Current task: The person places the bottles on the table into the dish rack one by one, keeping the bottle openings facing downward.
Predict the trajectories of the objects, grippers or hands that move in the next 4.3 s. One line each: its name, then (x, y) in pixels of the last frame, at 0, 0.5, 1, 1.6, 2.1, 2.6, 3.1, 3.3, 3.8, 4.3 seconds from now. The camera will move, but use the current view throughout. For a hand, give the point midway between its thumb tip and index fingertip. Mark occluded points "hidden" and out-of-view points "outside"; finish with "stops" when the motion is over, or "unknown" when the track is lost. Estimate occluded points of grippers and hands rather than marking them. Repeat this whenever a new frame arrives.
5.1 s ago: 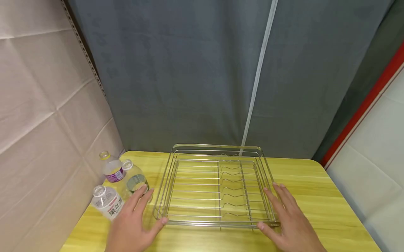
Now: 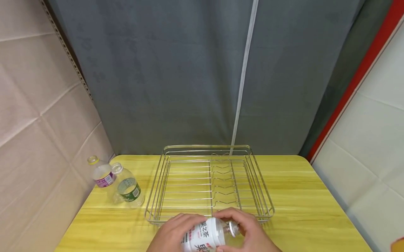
pink and white peach tea bottle: (201, 236) (203, 235) (201, 225) (199, 207) (197, 205) (189, 188) (187, 166) (189, 158) (193, 148) (199, 150)
left hand: (209, 239) (209, 238) (185, 215) (188, 207) (190, 204) (185, 189) (185, 165) (186, 157) (189, 146) (197, 147)
right hand: (216, 232) (218, 233) (227, 225) (225, 219) (221, 218) (229, 211) (242, 207) (252, 206) (262, 203) (265, 205)

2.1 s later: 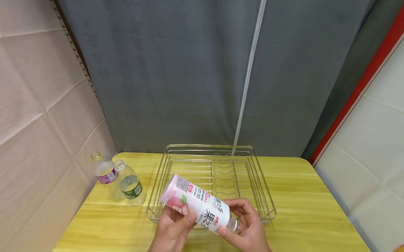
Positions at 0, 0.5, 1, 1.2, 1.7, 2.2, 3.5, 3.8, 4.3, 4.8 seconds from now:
pink and white peach tea bottle: (199, 204) (191, 187) (190, 165) (191, 157) (195, 148) (201, 150) (207, 152) stops
left hand: (192, 203) (187, 188) (188, 164) (189, 156) (192, 145) (199, 146) (204, 146) (200, 145) (197, 141) (181, 147)
right hand: (223, 218) (230, 210) (244, 207) (254, 207) (264, 204) (266, 206) stops

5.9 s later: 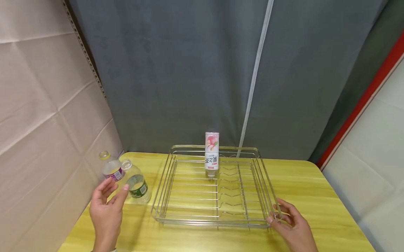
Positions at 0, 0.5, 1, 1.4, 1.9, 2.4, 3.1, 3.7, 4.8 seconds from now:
clear bottle with green label: (136, 183) (136, 183) (135, 182) (136, 182) (130, 184) (130, 191) (158, 201) (193, 213) (207, 219)
left hand: (117, 183) (127, 183) (133, 183) (133, 183) (128, 186) (130, 191) (159, 204) (191, 218) (205, 223)

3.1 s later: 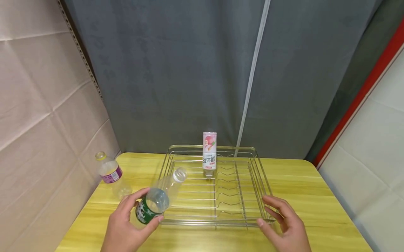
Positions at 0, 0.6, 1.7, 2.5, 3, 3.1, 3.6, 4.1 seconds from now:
clear bottle with green label: (156, 201) (192, 213) (205, 219) (211, 200) (208, 193) (208, 191) (200, 185) (182, 164)
left hand: (157, 204) (189, 217) (204, 222) (171, 186) (189, 189) (192, 187) (186, 181) (171, 161)
right hand: (261, 208) (241, 210) (230, 218) (239, 207) (235, 207) (235, 207) (234, 205) (245, 206)

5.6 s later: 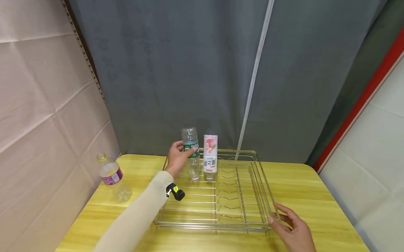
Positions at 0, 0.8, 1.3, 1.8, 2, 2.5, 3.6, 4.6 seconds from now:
left hand: (188, 145) (192, 145) (191, 145) (182, 144) (178, 145) (166, 160) (104, 187) (112, 181)

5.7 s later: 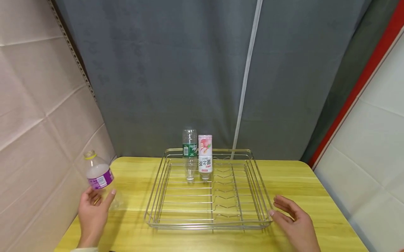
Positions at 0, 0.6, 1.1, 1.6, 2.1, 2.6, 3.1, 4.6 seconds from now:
clear bottle with purple label: (102, 183) (128, 186) (163, 199) (193, 211) (206, 219) (208, 216) (206, 200) (177, 180)
left hand: (102, 189) (124, 192) (155, 206) (179, 215) (191, 220) (191, 215) (171, 190) (170, 175)
right hand: (274, 204) (275, 197) (258, 198) (239, 207) (229, 214) (230, 215) (235, 206) (233, 208)

